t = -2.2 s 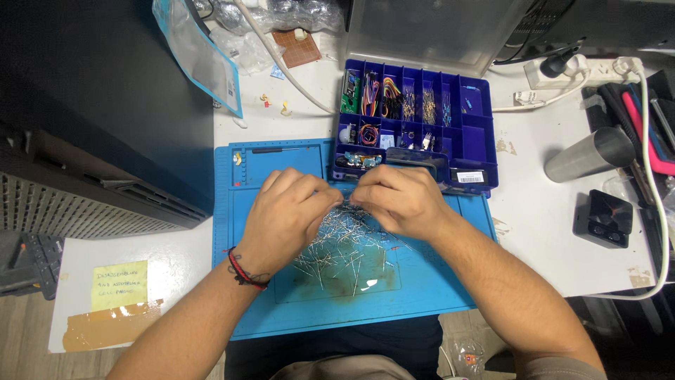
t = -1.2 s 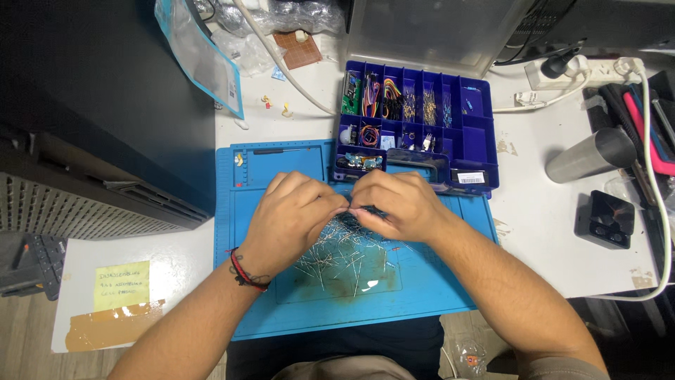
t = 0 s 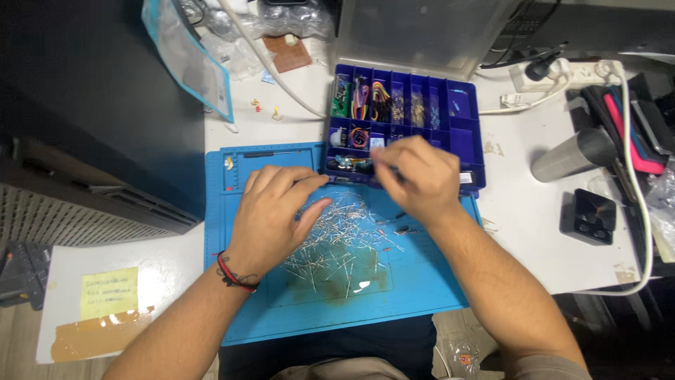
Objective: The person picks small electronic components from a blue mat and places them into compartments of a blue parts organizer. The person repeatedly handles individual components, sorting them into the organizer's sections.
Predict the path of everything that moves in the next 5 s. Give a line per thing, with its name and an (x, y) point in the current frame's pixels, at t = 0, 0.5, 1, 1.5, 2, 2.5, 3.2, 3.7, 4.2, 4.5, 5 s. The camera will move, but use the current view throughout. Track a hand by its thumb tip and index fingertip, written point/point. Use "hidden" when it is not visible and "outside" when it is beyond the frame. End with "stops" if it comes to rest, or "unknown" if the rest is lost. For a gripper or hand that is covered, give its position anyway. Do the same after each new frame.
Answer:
left hand: (326, 201)/(327, 180) (330, 205)/(328, 201) (320, 208)/(322, 201) (321, 230)/(321, 223) (324, 213)/(322, 217) (320, 204)/(324, 203) (325, 201)/(331, 201) (336, 211)/(335, 197) (328, 204)/(332, 202) stops
right hand: (375, 156)/(375, 158) (461, 106)/(459, 97) (422, 129)/(443, 135) (360, 194)/(381, 199) (337, 211)/(335, 203) (341, 197)/(343, 193) (343, 200)/(341, 203) (343, 200)/(344, 200) (342, 201)/(340, 201) (344, 200)/(341, 205) (345, 198)/(344, 206)

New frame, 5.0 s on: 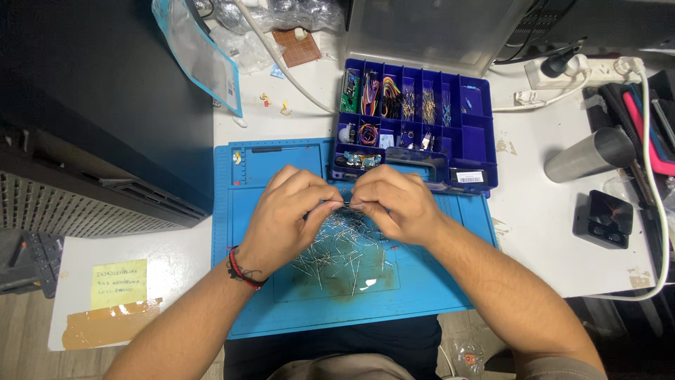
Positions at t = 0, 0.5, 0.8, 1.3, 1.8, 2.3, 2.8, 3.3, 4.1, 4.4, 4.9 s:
small resistor with wire leads: (347, 204) (351, 195) (346, 198) (439, 106) hidden hidden hidden hidden hidden hidden hidden
left hand: (337, 201)/(340, 197) (330, 194)/(334, 192) (333, 197)/(337, 196) (334, 199)/(335, 189) (329, 209)/(329, 199) (326, 221)/(323, 214) (335, 212)/(337, 209) (336, 202)/(341, 196) stops
right hand: (354, 196)/(352, 203) (369, 188)/(369, 195) (354, 197)/(351, 196) (440, 110)/(441, 113) (438, 107)/(452, 81) (384, 158)/(382, 152) (350, 208)/(353, 194) (346, 205)/(349, 195) (349, 196)/(346, 191) (348, 201)/(342, 197) (349, 195)/(345, 191)

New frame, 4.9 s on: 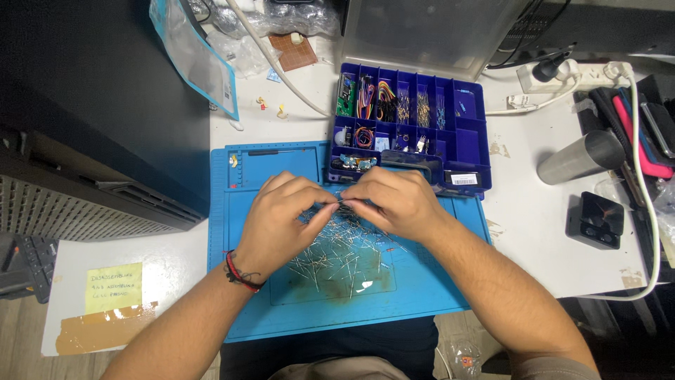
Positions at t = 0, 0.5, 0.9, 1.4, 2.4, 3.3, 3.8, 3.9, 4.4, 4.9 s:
small resistor with bent leads: (341, 201) (346, 207) (347, 209) (345, 208) (342, 212) (342, 203) (343, 205) (344, 204) (344, 194) (438, 104)
left hand: (331, 203)/(336, 201) (341, 208)/(345, 206) (342, 210)/(349, 208) (340, 209)/(347, 205) (343, 218)/(337, 216) (336, 208)/(337, 204) (335, 205)/(340, 202) (334, 205)/(339, 202) (330, 197)/(335, 186) (334, 204)/(333, 177)
right hand: (345, 197)/(342, 194) (347, 203)/(348, 203) (346, 207)/(348, 207) (346, 206)/(348, 205) (346, 209)/(347, 210) (347, 198)/(346, 196) (349, 194)/(349, 198) (349, 195)/(351, 199) (356, 187)/(355, 189) (443, 108)/(451, 110)

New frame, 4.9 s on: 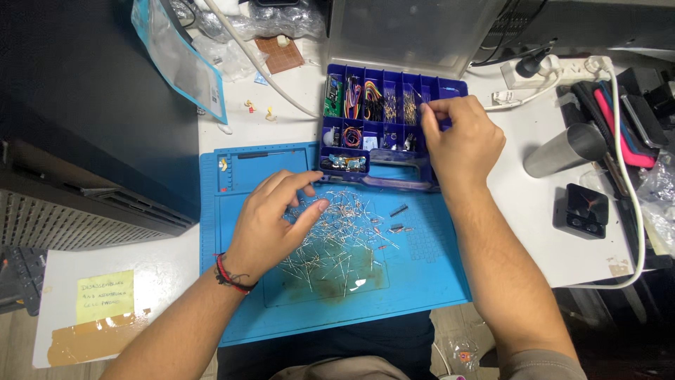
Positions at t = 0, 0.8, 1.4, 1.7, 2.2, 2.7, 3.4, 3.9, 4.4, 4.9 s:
small tan resistor: hidden hidden hidden hidden hidden hidden (332, 205) (336, 207) (335, 192) (416, 100)
left hand: (323, 204)/(320, 177) (334, 244)/(342, 219) (333, 257)/(353, 234) (345, 271)/(355, 260) (361, 271)/(353, 270) (349, 240)/(337, 237) (329, 210)/(328, 195) (332, 209)/(334, 204) (317, 199)/(319, 199) (314, 198)/(316, 197)
right hand: (427, 106)/(435, 108) (379, 142)/(379, 143) (366, 159)/(368, 161) (364, 160)/(367, 162) (366, 162)/(367, 165) (360, 170)/(362, 171) (336, 205)/(334, 206) (340, 201)/(340, 202) (341, 189)/(344, 190) (421, 109)/(423, 107)

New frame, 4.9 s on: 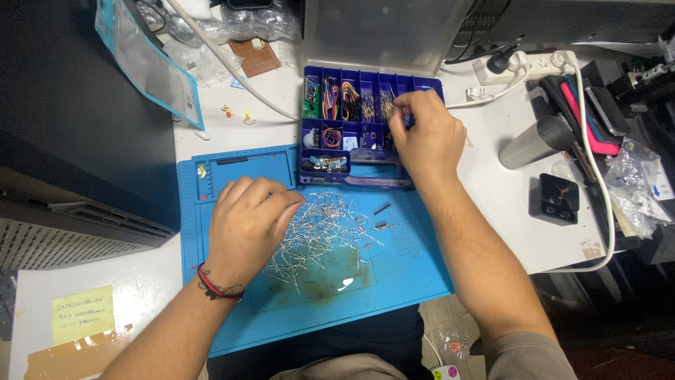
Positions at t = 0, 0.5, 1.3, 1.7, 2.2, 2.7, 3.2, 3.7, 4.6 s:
small tan resistor: hidden hidden hidden (312, 208) (320, 210) (318, 212) (318, 206) (321, 206) (324, 214)
left hand: (296, 200)/(298, 199) (307, 227)/(307, 224) (304, 224)/(297, 227) (303, 211)/(306, 209) (314, 216)/(319, 205) (310, 212)/(317, 209) (315, 212)/(316, 203) (315, 211)/(320, 207) (312, 213)/(318, 211)
right hand: (398, 108)/(399, 105) (384, 116)/(384, 110) (341, 168)/(338, 164) (318, 210)/(318, 196) (319, 208)/(324, 208) (320, 209)/(323, 210) (318, 205)/(321, 206) (317, 205)/(323, 205) (321, 212)/(329, 214)

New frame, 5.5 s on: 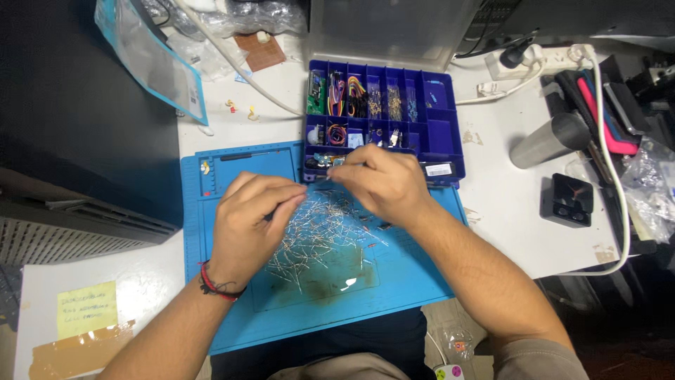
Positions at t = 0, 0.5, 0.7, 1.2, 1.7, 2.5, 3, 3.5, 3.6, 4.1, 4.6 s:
small tan resistor: (324, 177) (396, 102) (393, 101) hidden hidden hidden hidden hidden hidden hidden hidden
small blue resistor: hidden hidden hidden hidden (360, 223) (405, 160) (436, 116) (441, 127) (442, 128) (438, 109) (432, 99)
left hand: (302, 193)/(307, 191) (309, 204)/(315, 202) (325, 229)/(327, 225) (328, 241)/(323, 238) (328, 238)/(322, 234) (328, 237)/(321, 235) (326, 238)/(320, 236) (326, 238)/(322, 235) (326, 239)/(322, 235) stops
right hand: (339, 169)/(334, 173) (399, 109)/(402, 104) (396, 109)/(397, 106) (374, 230)/(374, 225) (371, 220)/(374, 217) (370, 194)/(374, 193) (445, 129)/(449, 125) (451, 138)/(449, 128) (452, 136)/(448, 129) (454, 116)/(455, 110) (442, 95)/(459, 71)

